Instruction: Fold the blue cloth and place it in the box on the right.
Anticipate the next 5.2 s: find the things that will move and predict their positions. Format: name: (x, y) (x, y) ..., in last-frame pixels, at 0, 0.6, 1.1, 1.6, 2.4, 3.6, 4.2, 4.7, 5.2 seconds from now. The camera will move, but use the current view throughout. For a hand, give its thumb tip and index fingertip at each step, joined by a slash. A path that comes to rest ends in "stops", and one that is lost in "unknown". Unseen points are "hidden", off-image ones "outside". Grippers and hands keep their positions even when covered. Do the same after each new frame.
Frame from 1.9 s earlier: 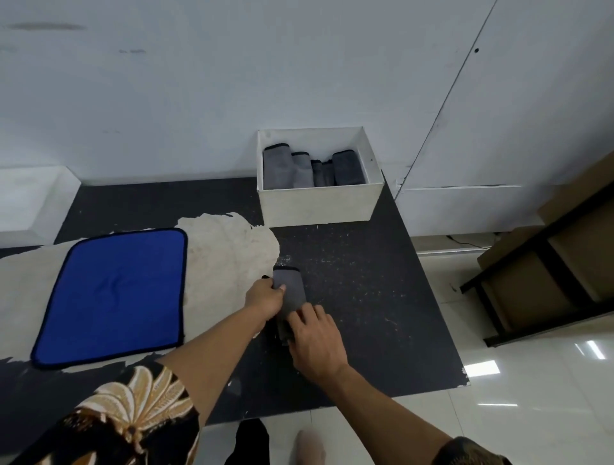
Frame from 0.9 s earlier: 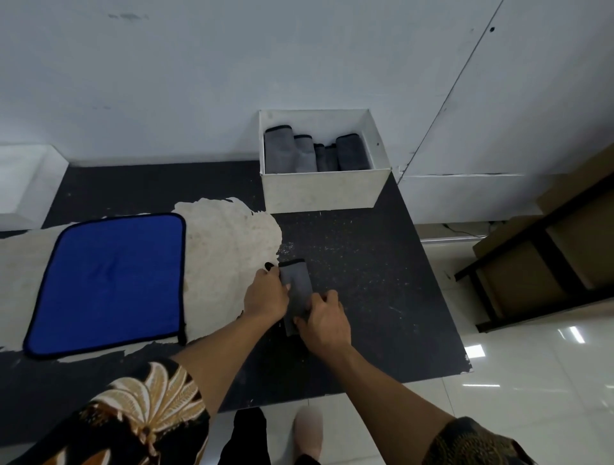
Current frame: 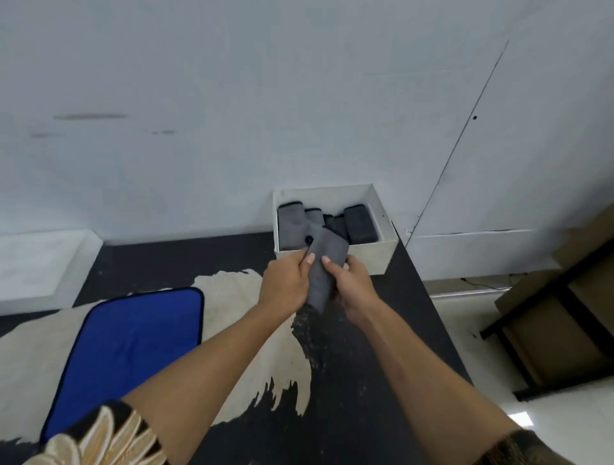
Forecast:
folded gray cloth: (323, 267) (341, 216) (336, 228) stops
blue cloth with gray back: (129, 350) (129, 350) (129, 350) (129, 350) (147, 356) (205, 351) (203, 351) (193, 380) (189, 397)
left hand: (311, 253)/(312, 253) (312, 222)/(312, 216) (281, 226)/(279, 219) (185, 293)/(175, 280) (56, 423)/(54, 426) (102, 429)/(118, 404) (101, 422)/(103, 418) outside outside/(115, 462)
right hand: (322, 257)/(325, 256) (344, 209)/(348, 200) (342, 222)/(353, 205) (256, 283)/(261, 265) (189, 409)/(182, 402) (244, 403)/(249, 385) (232, 419)/(240, 404) (230, 455)/(233, 452) (241, 450)/(237, 453)

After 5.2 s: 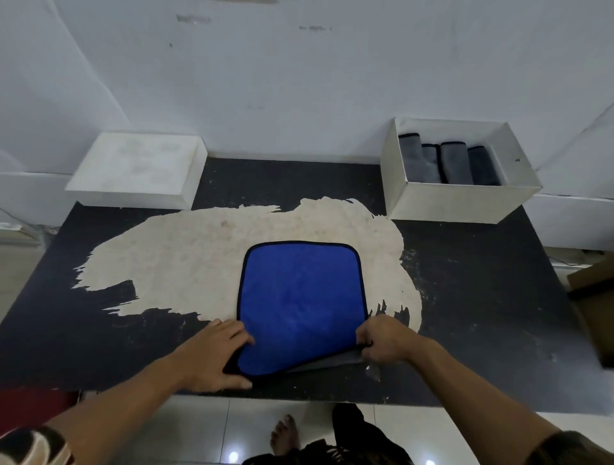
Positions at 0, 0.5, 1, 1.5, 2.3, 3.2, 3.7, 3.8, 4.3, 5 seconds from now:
blue cloth with gray back: (301, 305) (301, 305) (300, 310) (302, 309) (304, 275) (303, 271) (303, 270) (303, 271) (304, 274) (315, 273)
left hand: (252, 383)/(257, 342) (251, 380)/(262, 349) (245, 374)/(250, 364) (246, 386)/(249, 367) (247, 254)/(250, 258) (255, 302)/(246, 253) (304, 282)/(300, 256) (298, 284)/(288, 256) (251, 287)/(241, 268) (305, 270)/(297, 255)
right hand: (365, 353)/(365, 355) (363, 353)/(364, 351) (365, 356)/(365, 354) (363, 356)/(364, 354) (360, 250)/(360, 251) (358, 286)/(359, 260) (302, 275)/(309, 251) (309, 279)/(320, 253) (351, 280)/(371, 272) (366, 280)/(366, 282)

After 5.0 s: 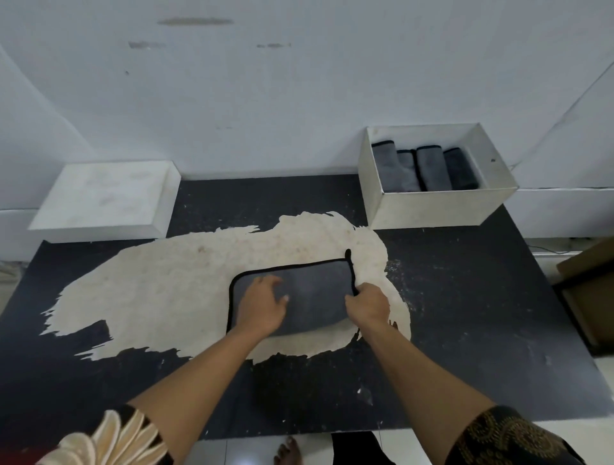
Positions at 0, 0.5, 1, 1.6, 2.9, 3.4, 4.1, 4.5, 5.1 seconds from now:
blue cloth with gray back: (296, 297) (277, 274) (261, 300) (258, 301) (286, 303) (280, 300) (268, 308) (267, 310) (264, 312)
left hand: (285, 293)/(277, 278) (282, 278)/(278, 276) (235, 294)/(234, 286) (262, 325)/(252, 292) (293, 293)/(290, 272) (313, 283)/(283, 270) (252, 280)/(250, 288) (252, 288)/(249, 294) (250, 297)/(246, 301)
right hand: (351, 297)/(351, 299) (273, 302)/(267, 288) (256, 353)/(242, 330) (276, 305)/(292, 296) (311, 300)/(322, 304) (302, 311)/(305, 309) (291, 329)/(281, 311) (275, 343)/(277, 328) (266, 312)/(282, 296)

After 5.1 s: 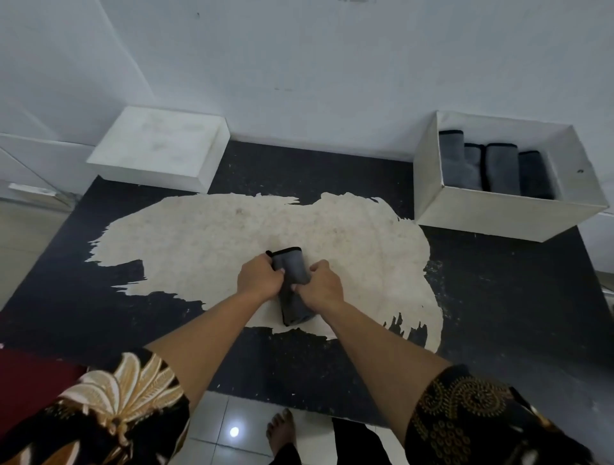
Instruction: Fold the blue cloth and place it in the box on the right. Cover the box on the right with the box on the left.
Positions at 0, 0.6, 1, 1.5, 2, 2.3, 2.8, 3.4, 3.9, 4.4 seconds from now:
blue cloth with gray back: (293, 285) (371, 239) (502, 214) (549, 164) (535, 171) (531, 181) (536, 176) stops
left hand: (279, 268)/(274, 271) (361, 229)/(350, 256) (486, 213)/(480, 214) (548, 165)/(542, 171) (541, 172)/(530, 178) (533, 183)/(517, 183) (513, 175)/(495, 173) (388, 183)/(374, 161) (251, 167)/(237, 146) (157, 154)/(148, 139)
right hand: (292, 286)/(311, 273) (351, 241)/(354, 235) (502, 198)/(491, 200) (565, 146)/(576, 130) (556, 138)/(548, 132) (558, 143)/(550, 139) (534, 182)/(537, 164) (430, 187)/(456, 159) (308, 183)/(330, 149) (215, 164)/(235, 136)

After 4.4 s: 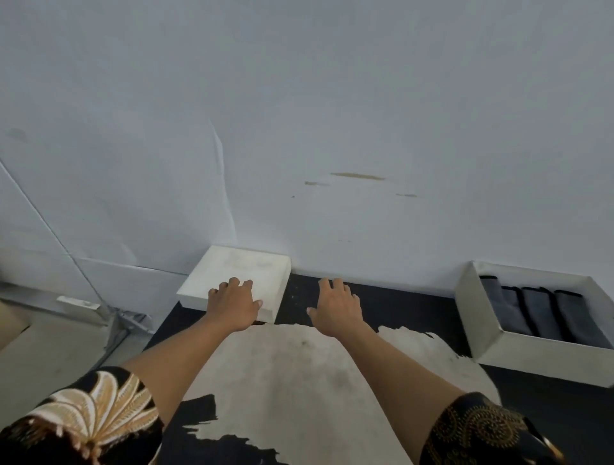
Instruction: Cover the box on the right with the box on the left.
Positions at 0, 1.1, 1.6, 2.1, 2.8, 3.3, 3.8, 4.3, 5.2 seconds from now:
shallow white box lid: (238, 280) (254, 295) (282, 280) (373, 272) (532, 292) (553, 291) (530, 293) (535, 296) (538, 304)
left hand: (260, 298)/(250, 283) (206, 282)/(189, 285) (229, 281)/(212, 282) (337, 278)/(322, 264) (509, 284)/(478, 266) (552, 283)/(520, 274) (528, 285)/(507, 278) (524, 289)/(507, 281) (514, 298)/(486, 282)
right hand: (307, 307)/(321, 284) (266, 288)/(286, 292) (314, 286)/(336, 283) (457, 303)/(470, 289) outside outside outside outside (608, 312)/outside

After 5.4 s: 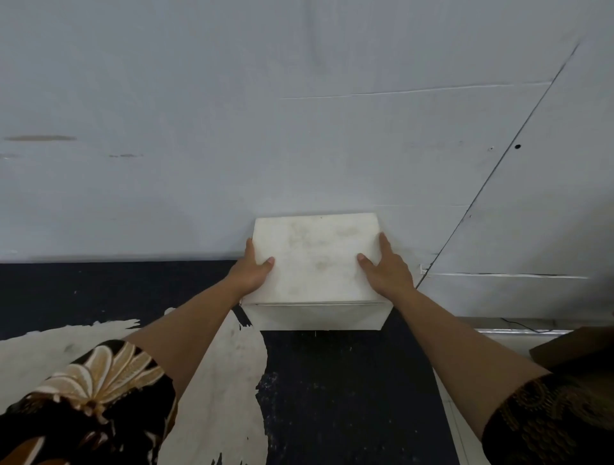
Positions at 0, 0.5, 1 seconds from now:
left hand: (272, 256)/(247, 239) (274, 257)/(250, 237) (258, 292)/(247, 263)
right hand: (361, 253)/(384, 233) (359, 249)/(373, 230) (342, 286)/(359, 269)

